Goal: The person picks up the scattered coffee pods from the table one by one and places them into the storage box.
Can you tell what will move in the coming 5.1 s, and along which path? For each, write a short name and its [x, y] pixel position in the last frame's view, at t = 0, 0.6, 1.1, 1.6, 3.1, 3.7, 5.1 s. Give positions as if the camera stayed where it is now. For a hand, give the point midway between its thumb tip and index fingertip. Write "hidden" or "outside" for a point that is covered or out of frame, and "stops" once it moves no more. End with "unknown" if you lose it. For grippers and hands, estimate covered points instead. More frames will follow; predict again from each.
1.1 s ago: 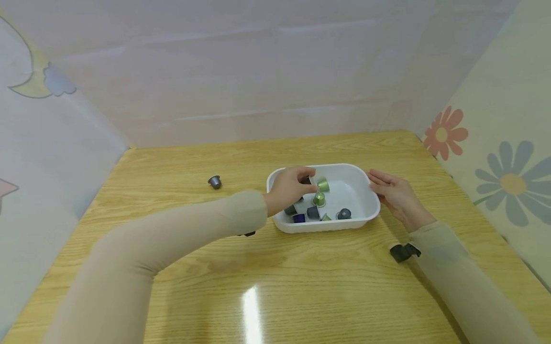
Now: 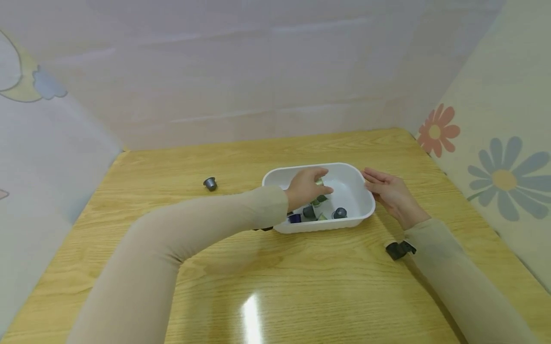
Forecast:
dark gray coffee pod: [319, 199] [334, 208] stops
dark gray coffee pod: [210, 183] [210, 183] [210, 183] hidden [210, 182] [213, 184] [252, 177]
left hand: [337, 180] [314, 185] [276, 174] [243, 167] [219, 179] [222, 183] [264, 178]

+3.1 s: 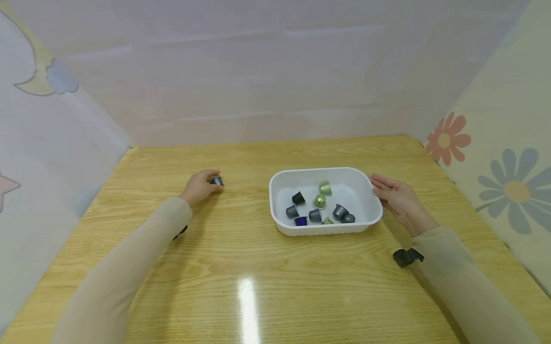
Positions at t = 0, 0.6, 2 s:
dark gray coffee pod: [217, 182] [220, 183] [260, 179]
left hand: [226, 178] [229, 182] [271, 179]

